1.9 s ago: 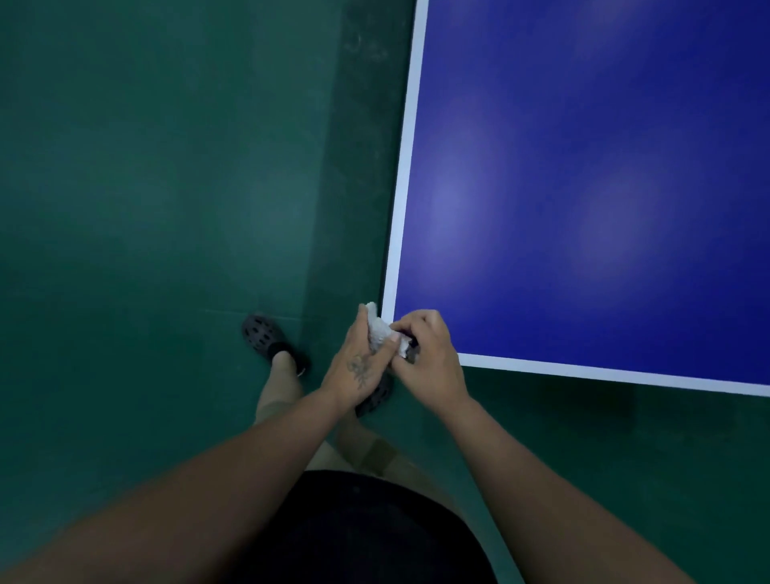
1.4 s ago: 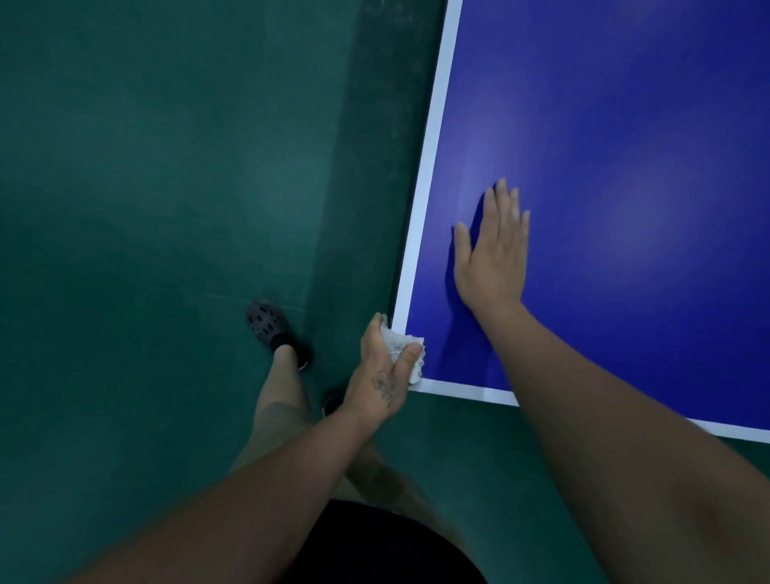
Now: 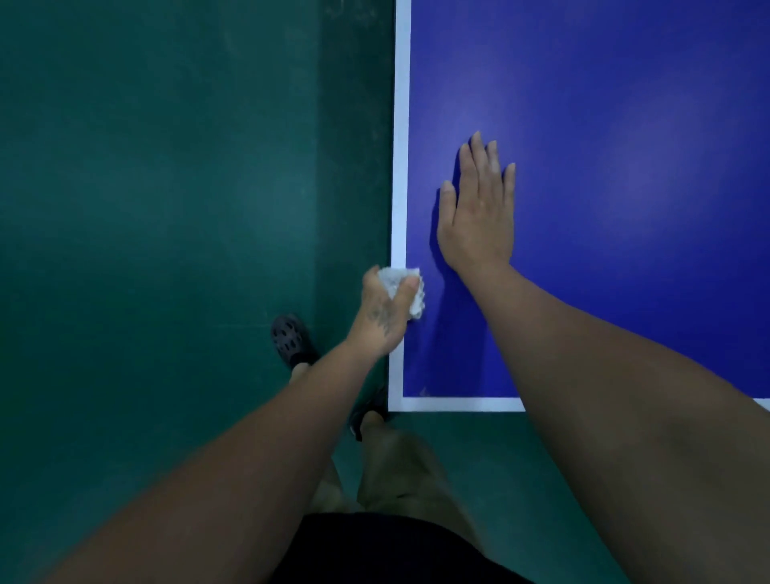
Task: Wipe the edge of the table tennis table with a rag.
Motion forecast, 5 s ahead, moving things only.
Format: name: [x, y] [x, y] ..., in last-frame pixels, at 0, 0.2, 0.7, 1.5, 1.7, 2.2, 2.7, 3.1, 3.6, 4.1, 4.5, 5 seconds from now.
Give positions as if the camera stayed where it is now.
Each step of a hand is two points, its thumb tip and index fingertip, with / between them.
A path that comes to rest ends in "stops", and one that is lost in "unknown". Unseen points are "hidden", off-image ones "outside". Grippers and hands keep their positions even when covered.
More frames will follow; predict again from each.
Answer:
white rag: [403, 289] [401, 383] [404, 340] [415, 39] [414, 6] [412, 83] [407, 42] [414, 8] outside outside outside outside
left hand: [415, 274]/[390, 271] [416, 375]/[376, 349] [423, 322]/[375, 310] [430, 16]/[413, 40] outside/[407, 12] [430, 64]/[419, 92] [425, 30]/[419, 64] outside/[394, 2] outside outside outside outside
right hand: [452, 184]/[473, 147] [465, 245]/[479, 204] [471, 260]/[489, 224] [458, 130]/[486, 94] [459, 133]/[483, 95] [459, 137]/[484, 102] [459, 132]/[484, 99] [471, 46]/[491, 22] outside outside outside outside

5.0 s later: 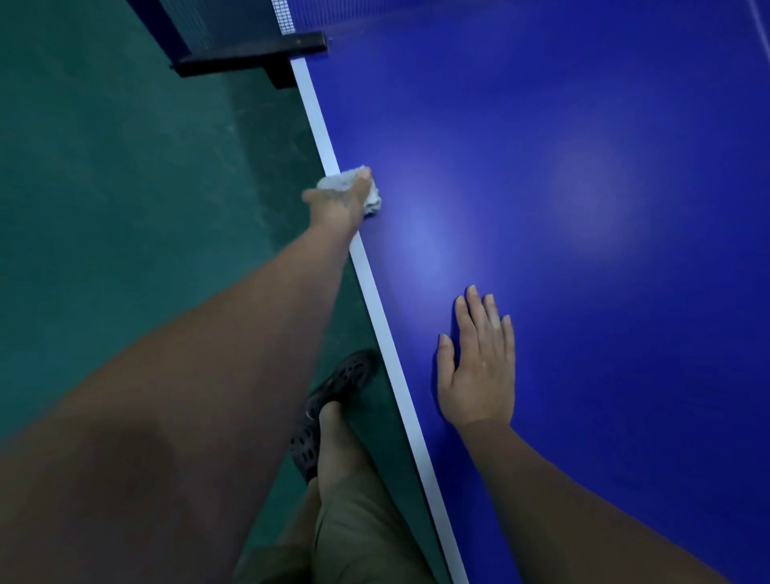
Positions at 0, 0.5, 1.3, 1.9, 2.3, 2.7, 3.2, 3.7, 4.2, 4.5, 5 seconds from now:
white rag: [351, 188] [367, 232] [356, 193] [321, 82] [271, 107] [151, 108] outside outside outside outside outside
left hand: [369, 178]/[349, 190] [385, 215]/[352, 238] [374, 174]/[332, 198] [332, 60]/[302, 95] [269, 81]/[277, 114] [161, 89]/[161, 119] outside outside outside outside outside
right hand: [454, 334]/[471, 298] [455, 334]/[471, 299] [460, 311]/[462, 282] [372, 93]/[398, 66] [369, 86]/[396, 63] [374, 22]/outside outside outside outside stops

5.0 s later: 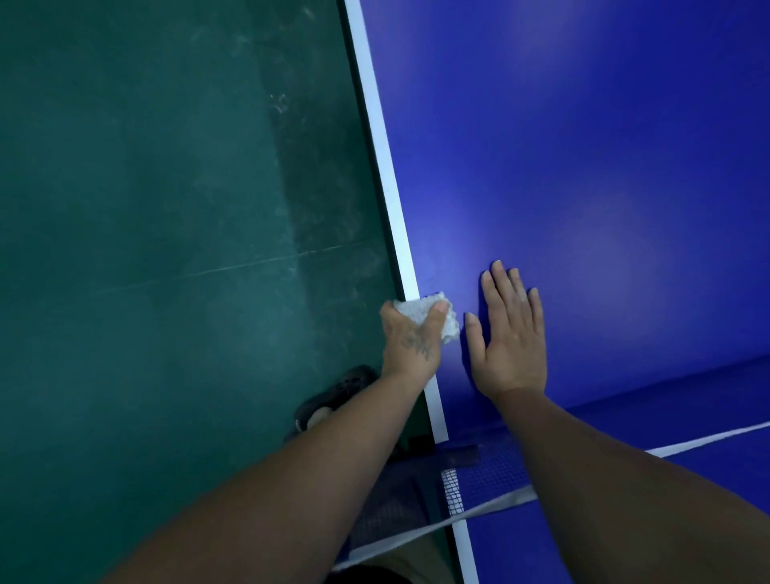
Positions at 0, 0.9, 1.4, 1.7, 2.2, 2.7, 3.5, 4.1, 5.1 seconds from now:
white rag: [428, 315] [411, 199] [405, 206] [388, 139] outside outside outside outside outside
left hand: [443, 299]/[407, 304] [426, 191]/[424, 208] [431, 189]/[396, 221] [408, 119]/[375, 142] outside outside outside outside outside
right hand: [478, 312]/[496, 271] [478, 310]/[496, 271] [479, 304]/[497, 266] [454, 186]/[465, 155] outside outside outside outside outside

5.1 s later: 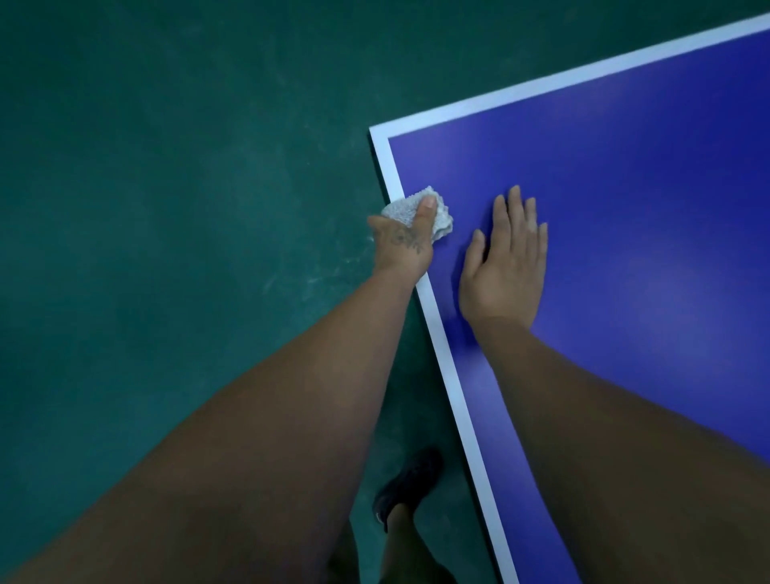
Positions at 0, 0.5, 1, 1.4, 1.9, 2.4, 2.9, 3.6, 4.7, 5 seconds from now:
white rag: [419, 213] [400, 155] [394, 136] [384, 164] [428, 143] [440, 123] [622, 97] [652, 82] [745, 59] outside
left hand: [429, 195]/[397, 217] [409, 142]/[379, 162] [402, 115]/[371, 141] [397, 162]/[375, 157] [450, 140]/[425, 136] [471, 118]/[443, 124] [652, 87]/[605, 91] [689, 81]/[638, 87] outside/[733, 45] outside
right hand: [488, 230]/[510, 197] [490, 234]/[513, 201] [489, 236]/[511, 204] [487, 236]/[509, 204] [488, 234]/[511, 200] [617, 138]/[654, 146] [614, 148]/[651, 157] [618, 148]/[653, 156] [673, 123]/[691, 134] outside

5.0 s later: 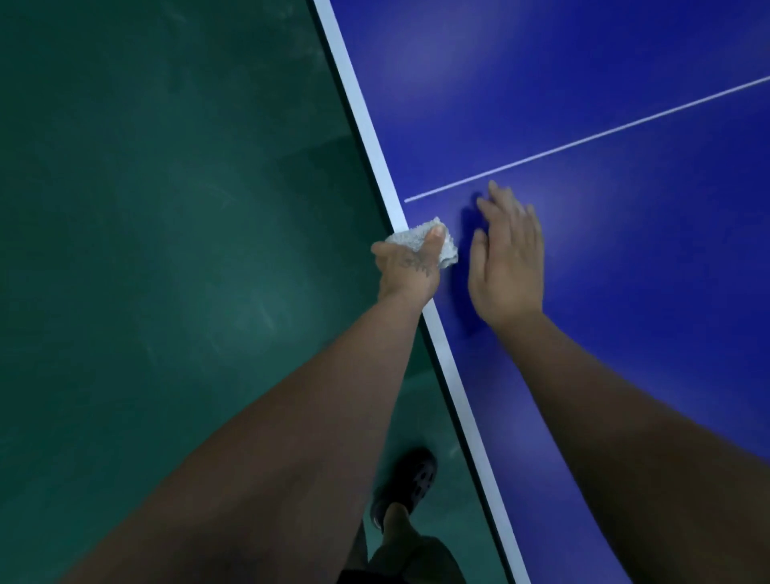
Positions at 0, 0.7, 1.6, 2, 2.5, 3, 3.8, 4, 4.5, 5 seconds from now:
white rag: [423, 242] [369, 83] [353, 53] [349, 36] [371, 101] outside outside outside outside outside
left hand: [438, 224]/[400, 246] [380, 54]/[345, 92] [363, 32]/[341, 65] [365, 10]/[345, 50] [384, 72]/[349, 104] outside outside outside outside outside
right hand: [487, 234]/[485, 203] [445, 145]/[455, 107] [445, 149]/[455, 114] [444, 151]/[453, 115] [438, 134]/[445, 103] outside outside outside outside outside

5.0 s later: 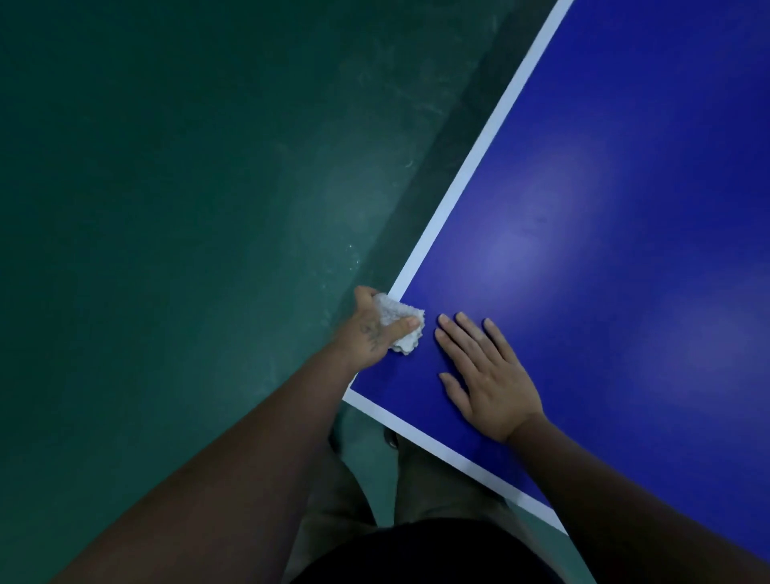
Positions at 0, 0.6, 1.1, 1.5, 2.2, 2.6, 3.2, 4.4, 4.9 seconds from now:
white rag: [398, 323] [412, 298] [461, 212] [432, 256] [465, 202] [524, 100] outside outside outside
left hand: [419, 320]/[384, 298] [431, 291]/[397, 274] [485, 205]/[442, 197] [455, 255]/[425, 238] [490, 201]/[453, 189] [549, 95]/[507, 91] outside outside outside
right hand: [445, 367]/[445, 324] [482, 292]/[505, 262] [483, 290]/[507, 262] [483, 291]/[507, 263] [481, 292]/[513, 264] [552, 131]/[587, 112] [601, 44]/[644, 28] [599, 46]/[640, 34] outside

